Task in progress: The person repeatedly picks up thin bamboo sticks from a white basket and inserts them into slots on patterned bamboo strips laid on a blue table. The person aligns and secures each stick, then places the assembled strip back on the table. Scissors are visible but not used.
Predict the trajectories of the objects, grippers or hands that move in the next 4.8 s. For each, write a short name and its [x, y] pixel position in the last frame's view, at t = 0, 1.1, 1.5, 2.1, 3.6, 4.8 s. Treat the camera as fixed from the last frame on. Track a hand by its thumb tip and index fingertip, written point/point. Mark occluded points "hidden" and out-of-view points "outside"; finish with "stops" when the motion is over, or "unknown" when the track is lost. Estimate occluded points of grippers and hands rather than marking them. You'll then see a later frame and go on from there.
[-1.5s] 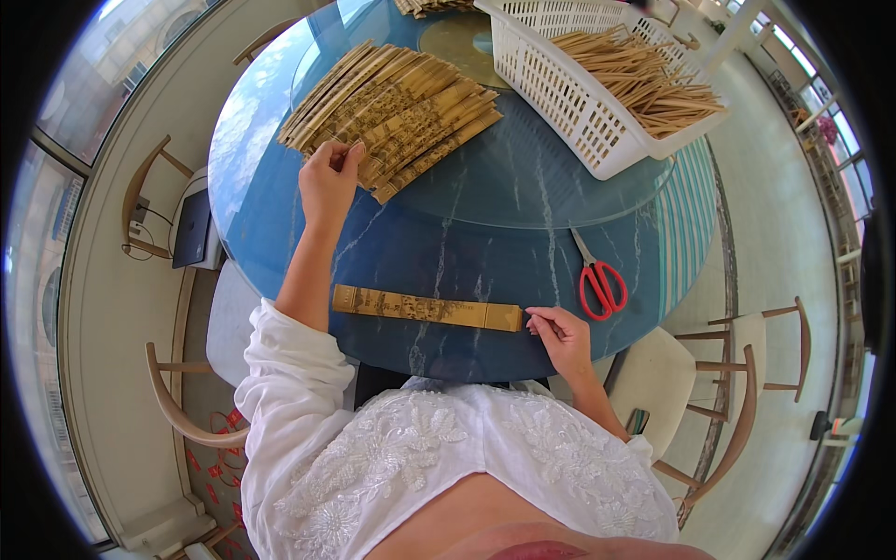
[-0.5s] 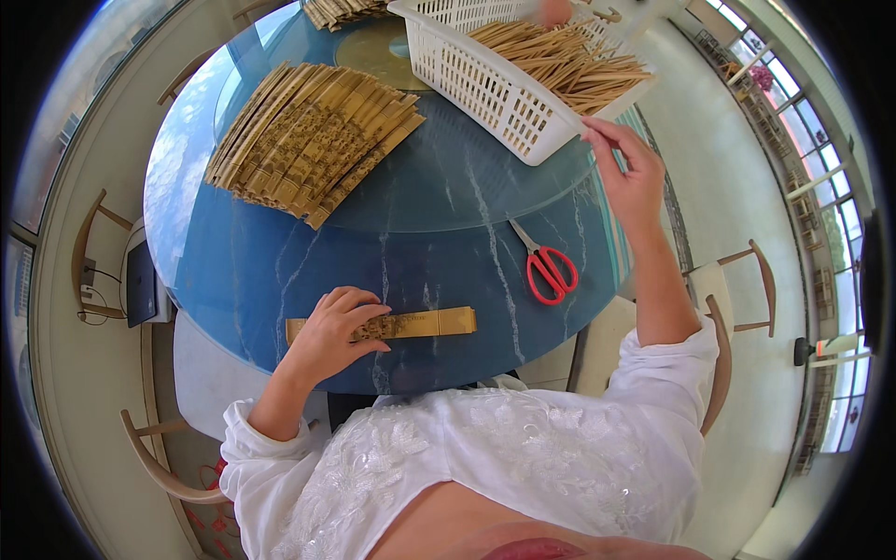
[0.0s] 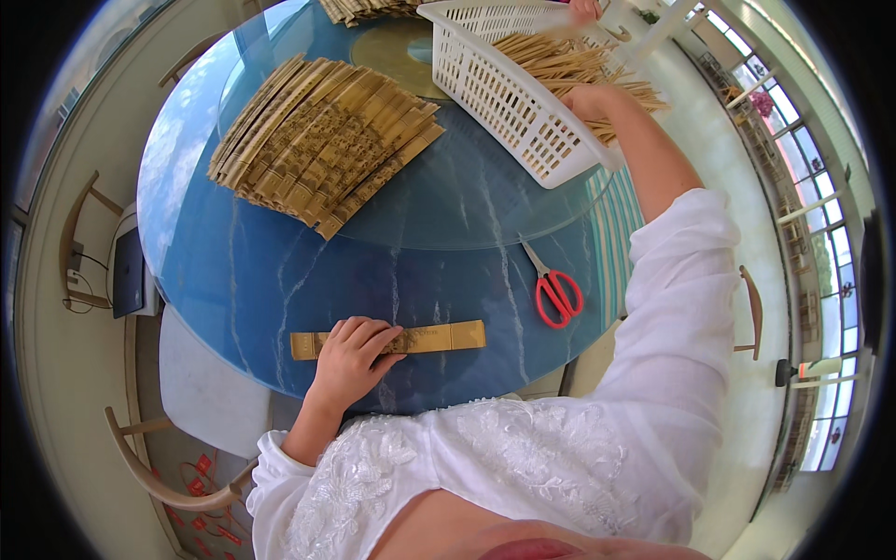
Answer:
pair of bamboo chopsticks: hidden hidden hidden [585, 149] [452, 349] [534, 333]
left hand: [400, 356]/[398, 329] [399, 358]/[395, 329] [397, 356]/[393, 327] [388, 340]/[382, 314] [382, 367]/[383, 345] [459, 340]/[464, 326]
right hand: [565, 129]/[549, 115] [544, 103]/[549, 104] [547, 82]/[552, 82] [726, 218]/[712, 200] [548, 332]/[544, 323] [573, 348]/[566, 330]

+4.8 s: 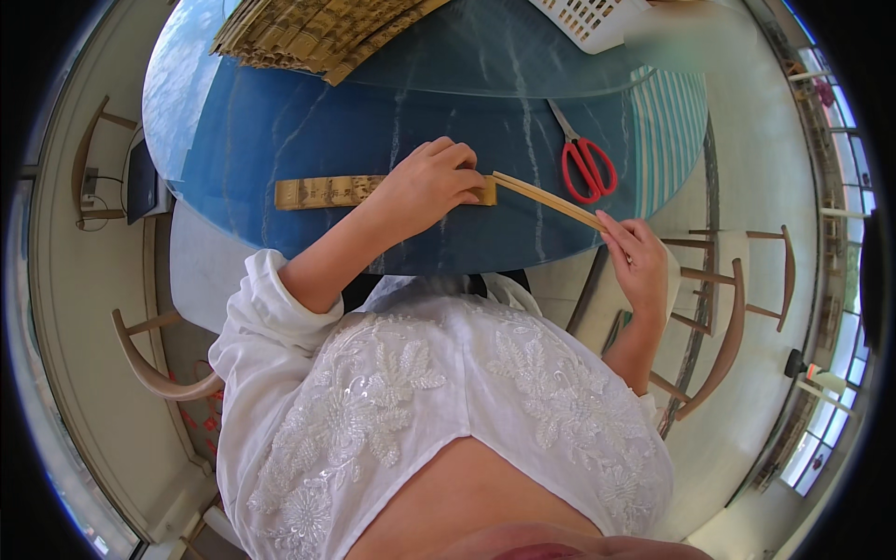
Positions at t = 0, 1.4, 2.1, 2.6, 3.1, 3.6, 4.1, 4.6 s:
gold patterned paper sleeve: [384, 190] [384, 190] [338, 65] [287, 93] [304, 104] [257, 73] [253, 82] [275, 80]
pair of bamboo chopsticks: [563, 207] [553, 209] [468, 78] [433, 92] [452, 101] [417, 103] [415, 96] [434, 102]
left hand: [475, 200]/[481, 185] [474, 190]/[472, 184] [445, 151]/[432, 140] [362, 103]/[367, 102] [390, 113]/[392, 107] [334, 92]/[341, 97] [323, 92]/[332, 85] [354, 98]/[361, 97]
right hand: [606, 234]/[599, 210] [594, 231]/[585, 208] [516, 100]/[505, 68] [474, 113]/[463, 81] [470, 116]/[459, 77] [469, 124]/[451, 105] [485, 109]/[463, 106] [482, 109]/[461, 103]

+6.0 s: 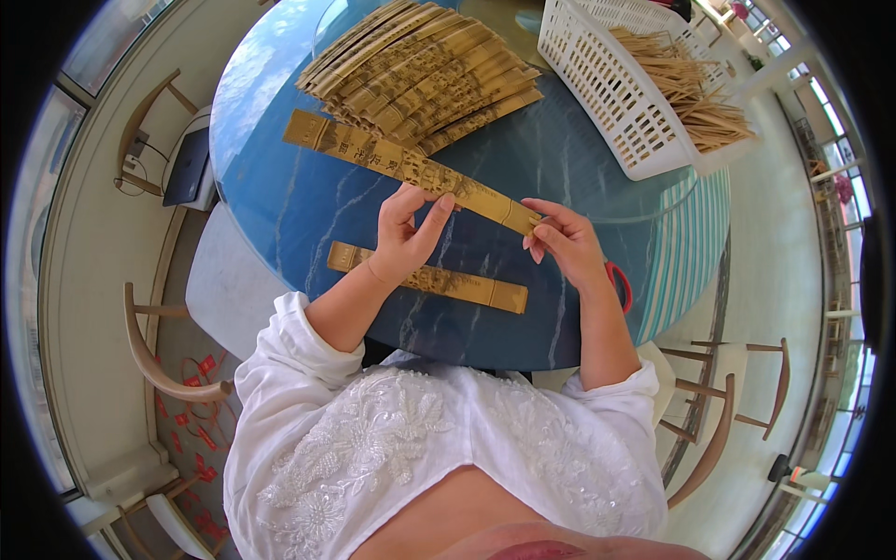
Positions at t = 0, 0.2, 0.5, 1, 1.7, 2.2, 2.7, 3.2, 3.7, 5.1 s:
gold patterned paper sleeve: [414, 169] [416, 170] [420, 171] [419, 178] [499, 209] [404, 53] [412, 53] hidden hidden hidden
left hand: [449, 202]/[448, 206] [449, 200]/[447, 204] [440, 195]/[433, 214] [448, 205]/[435, 226] [400, 227]/[408, 216] [338, 82]/[340, 77] [382, 129]/[378, 103] [437, 303]/[448, 266] stops
right hand: [535, 227]/[521, 201] [539, 226]/[522, 203] [549, 233]/[528, 215] [546, 231]/[535, 221] [609, 186]/[593, 179] [582, 187]/[565, 176] [577, 191]/[559, 184] [677, 104]/[677, 89] [653, 127]/[652, 123] [712, 117]/[713, 121]

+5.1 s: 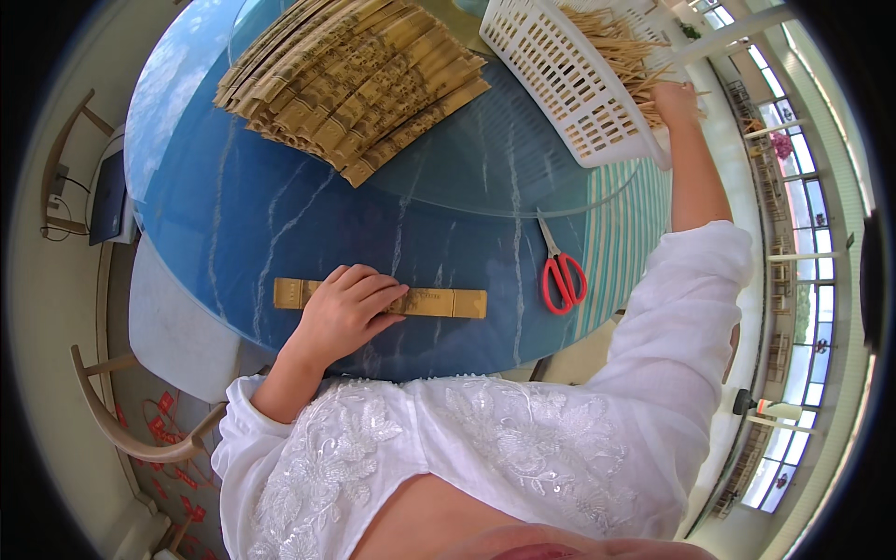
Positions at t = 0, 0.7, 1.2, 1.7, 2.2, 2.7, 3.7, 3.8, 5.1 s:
pair of bamboo chopsticks: hidden [549, 247] [513, 297] [505, 288] [534, 287] [539, 301] [541, 322] stops
left hand: [398, 319]/[406, 287] [405, 307]/[405, 262] [400, 309]/[414, 283] [396, 320]/[398, 308] [439, 360]/[446, 367] [450, 328]/[463, 312] [468, 303]/[467, 296] stops
right hand: [659, 99]/[660, 102] [587, 252]/[582, 231] [530, 297]/[513, 278] [512, 292]/[502, 271] [519, 303]/[493, 260] [548, 314]/[549, 288] [552, 334]/[550, 314] stops

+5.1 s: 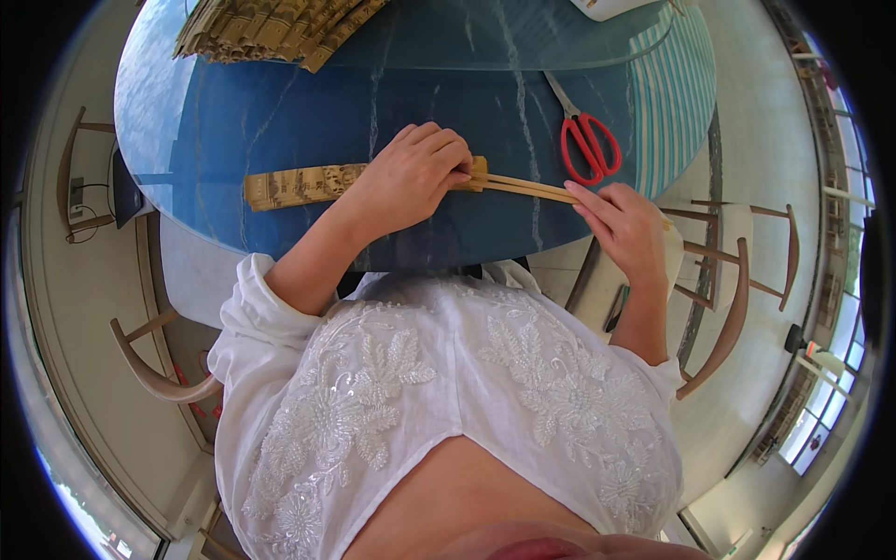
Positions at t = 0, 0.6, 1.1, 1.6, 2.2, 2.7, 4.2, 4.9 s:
gold patterned paper sleeve: [364, 181] [350, 189] [354, 179] [368, 141] [308, 166] [274, 149] [343, 157] [351, 178]
pair of bamboo chopsticks: [563, 195] [539, 186] [530, 185] [498, 169] [467, 193] [439, 218] hidden hidden
left hand: [461, 175]/[460, 168] [448, 151]/[464, 133] [437, 163]/[433, 162] [408, 199]/[404, 205] [378, 196]/[391, 198] [341, 203]/[355, 204] [390, 230]/[407, 233] [354, 214]/[367, 204]
right hand: [580, 208]/[569, 183] [557, 200]/[547, 174] [551, 199]/[541, 172] [532, 191]/[524, 161] [475, 213]/[465, 167] [487, 260]/[459, 220] [441, 268]/[422, 231] [492, 241]/[473, 215]

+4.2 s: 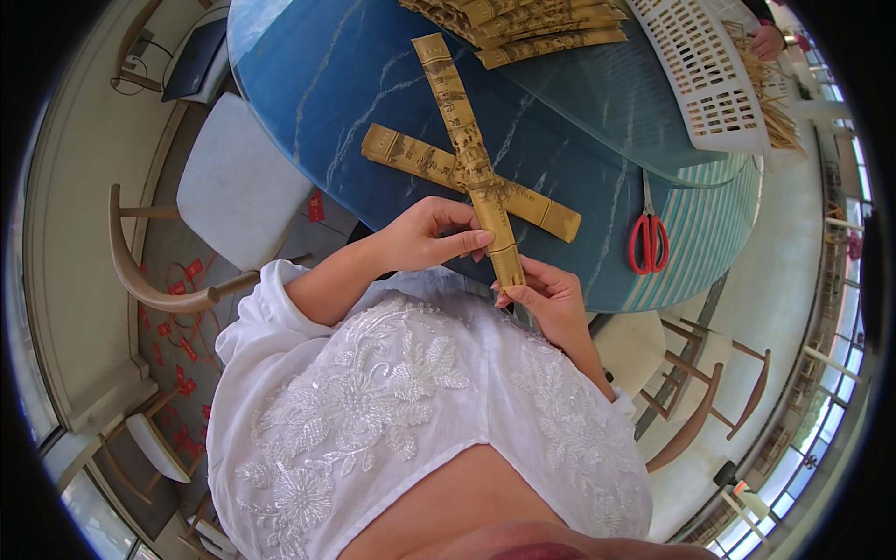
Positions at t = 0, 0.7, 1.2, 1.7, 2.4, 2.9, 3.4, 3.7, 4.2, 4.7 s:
gold patterned paper sleeve: [470, 154] [468, 176] [514, 220] [566, 54] outside outside hidden hidden hidden hidden
left hand: [487, 238]/[495, 248] [468, 209]/[474, 206] [423, 186]/[431, 187] [407, 78]/[433, 74] outside [500, 210]/[526, 169] [501, 213]/[517, 184] [497, 216]/[516, 187] stops
right hand: [507, 291]/[499, 252] [551, 286]/[545, 258] [614, 266]/[611, 245] [626, 237]/[629, 223] [601, 234]/[605, 223] [606, 240]/[611, 226] [754, 76]/[756, 69] [696, 64]/[693, 65] [704, 77]/[703, 88] [706, 73]/[704, 86]

